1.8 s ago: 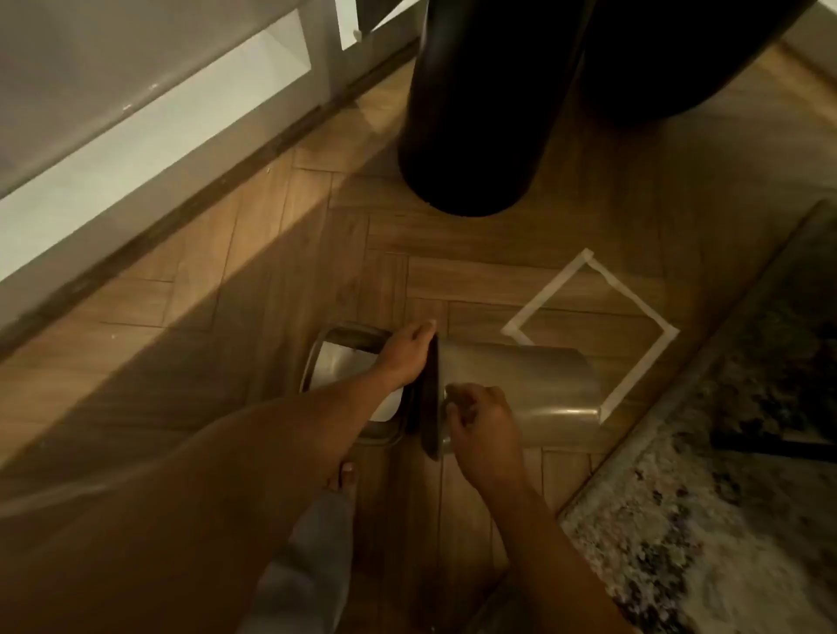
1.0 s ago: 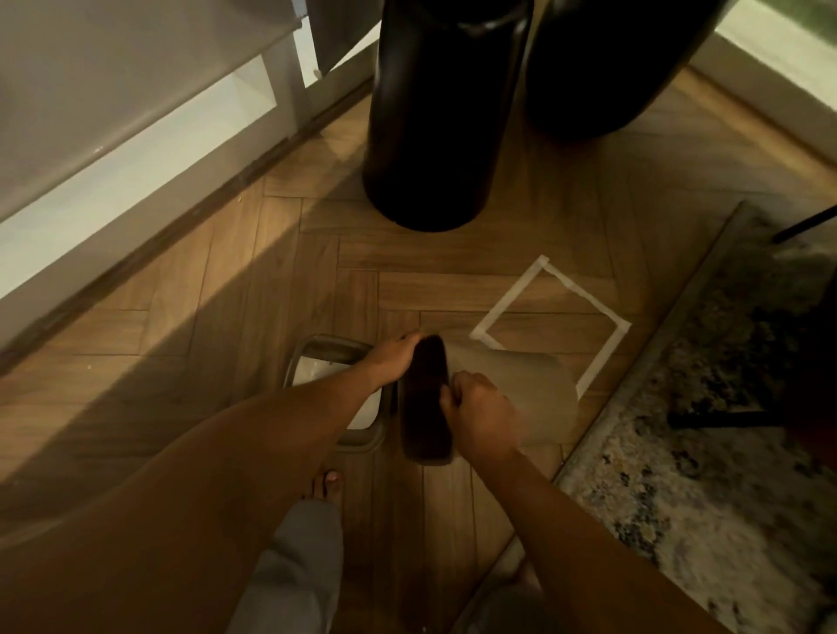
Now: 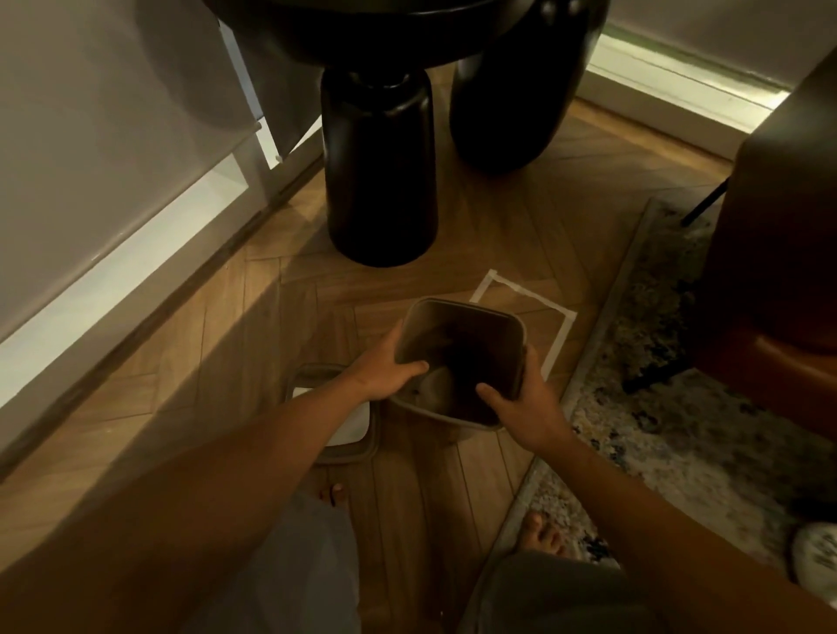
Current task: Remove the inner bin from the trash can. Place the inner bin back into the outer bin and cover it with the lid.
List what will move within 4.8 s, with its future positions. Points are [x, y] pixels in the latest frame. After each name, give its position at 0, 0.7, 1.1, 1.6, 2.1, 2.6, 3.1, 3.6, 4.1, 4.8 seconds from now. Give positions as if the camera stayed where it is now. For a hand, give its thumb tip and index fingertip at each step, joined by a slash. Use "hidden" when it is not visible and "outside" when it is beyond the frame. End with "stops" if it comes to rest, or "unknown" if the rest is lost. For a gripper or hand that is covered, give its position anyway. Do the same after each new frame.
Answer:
beige plastic trash bin: [459, 366] [490, 400] [493, 404] [485, 407] [490, 402] stops
beige lid with white swing flap: [333, 414] [333, 414] [333, 414] [333, 414] [333, 414] [333, 414] [325, 404] [303, 415] [328, 402] [444, 348]
left hand: [431, 365]/[419, 320] [452, 444]/[450, 346] [452, 443]/[457, 350] [425, 378]/[407, 342] [290, 377]/[286, 381] [265, 401]/[280, 419] [267, 395]/[292, 418] [262, 365]/[282, 374] [261, 380]/[252, 343] [396, 331]/[390, 331]
right hand: [478, 388]/[509, 342] [494, 465]/[550, 383] [504, 474]/[555, 390] [492, 391]/[522, 349] [374, 358]/[385, 329] [299, 423]/[308, 409] [283, 436]/[280, 433] [293, 380]/[290, 383] [372, 331]/[358, 334] [512, 313]/[512, 306]

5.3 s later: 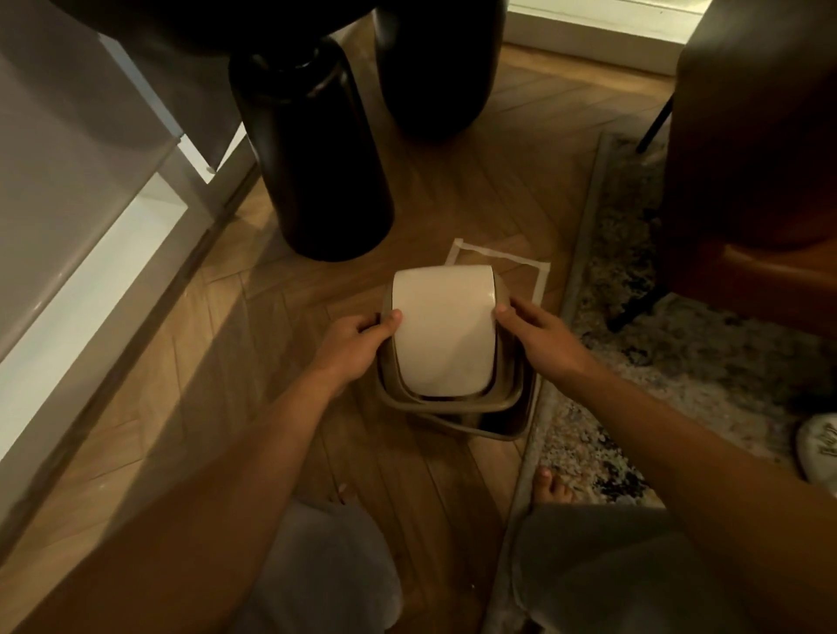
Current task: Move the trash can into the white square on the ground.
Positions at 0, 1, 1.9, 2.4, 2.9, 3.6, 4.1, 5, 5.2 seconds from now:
beige lid with white swing flap: [449, 337] [474, 364] [474, 363] [474, 360] [478, 363] [478, 359] [480, 349] [499, 306] [504, 294]
left hand: [402, 312]/[400, 327] [441, 333]/[432, 329] [440, 332]/[429, 326] [442, 334]/[424, 324] [460, 402]/[432, 328] [446, 414]/[426, 325] [451, 400]/[430, 319] [466, 342]/[448, 290] [472, 329]/[459, 281]
right hand: [498, 301]/[503, 289] [526, 357]/[536, 333] [521, 361]/[526, 336] [520, 359]/[525, 339] [502, 416]/[533, 344] [495, 441]/[544, 348] [502, 421]/[543, 335] [523, 367]/[557, 302] [529, 352]/[564, 289]

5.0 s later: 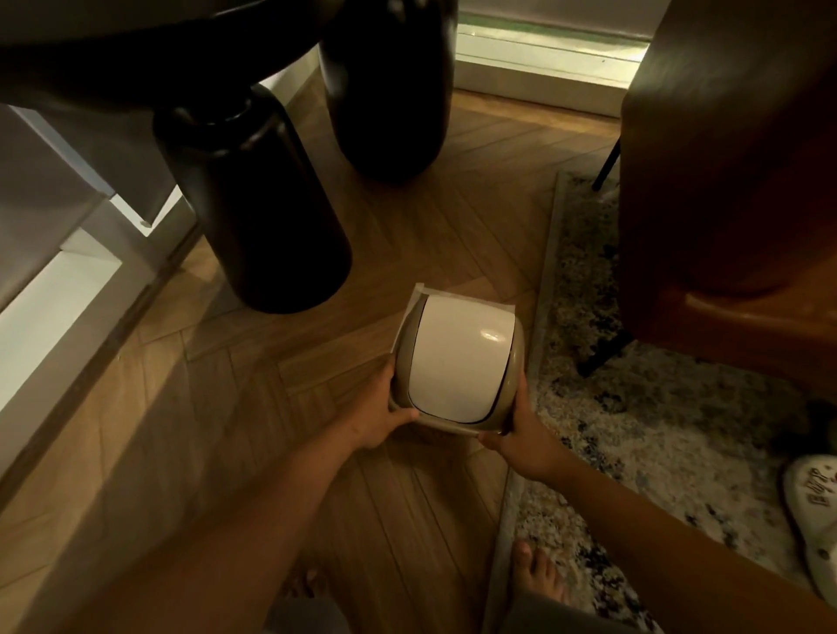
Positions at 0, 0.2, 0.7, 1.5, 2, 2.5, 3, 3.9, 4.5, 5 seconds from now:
beige plastic trash bin: hidden hidden [473, 362] [492, 302] [487, 302] [465, 330] [457, 348] [459, 322] stops
beige lid with white swing flap: [459, 361] [466, 347] [487, 298] [509, 236] [501, 236] [478, 262] [468, 282] [471, 255] stops
left hand: [420, 410]/[399, 351] [426, 394]/[411, 340] [449, 343]/[441, 297] [474, 273]/[458, 235] [468, 275]/[448, 243] [443, 306]/[423, 268] [437, 330]/[418, 260] [437, 301]/[427, 243] [441, 299]/[431, 243] [437, 296]/[418, 254]
right hand: [484, 438]/[516, 361] [490, 420]/[523, 346] [503, 359]/[533, 298] [517, 287]/[547, 238] [519, 291]/[537, 248] [499, 320]/[523, 274] [484, 340]/[527, 270] [490, 310]/[530, 243] [488, 310]/[529, 241] [491, 304]/[523, 263]

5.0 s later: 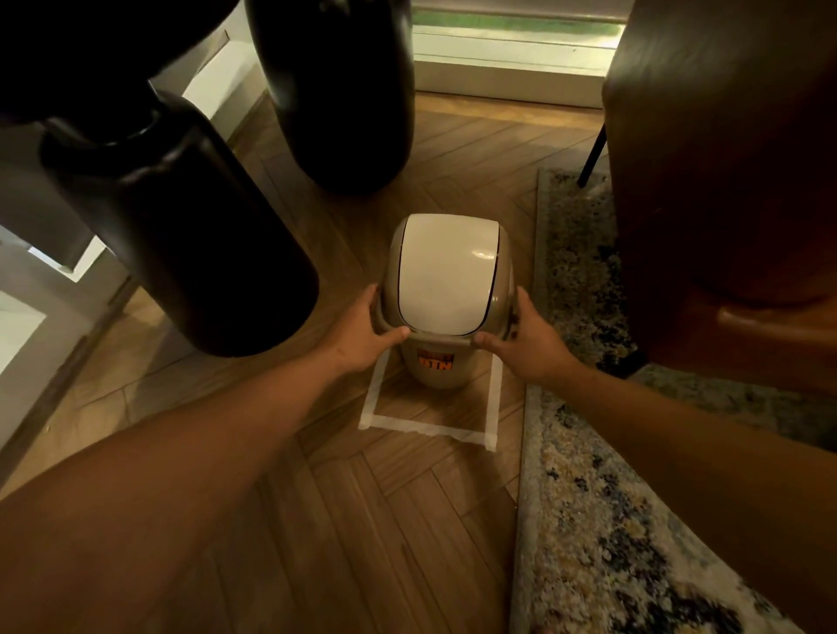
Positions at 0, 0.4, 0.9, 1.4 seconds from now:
left hand: [409, 331]/[383, 281] [404, 335]/[376, 288] [387, 328]/[377, 287] [385, 331]/[372, 298]
right hand: [475, 336]/[509, 281] [479, 340]/[500, 298] [484, 338]/[507, 292] [496, 338]/[515, 304]

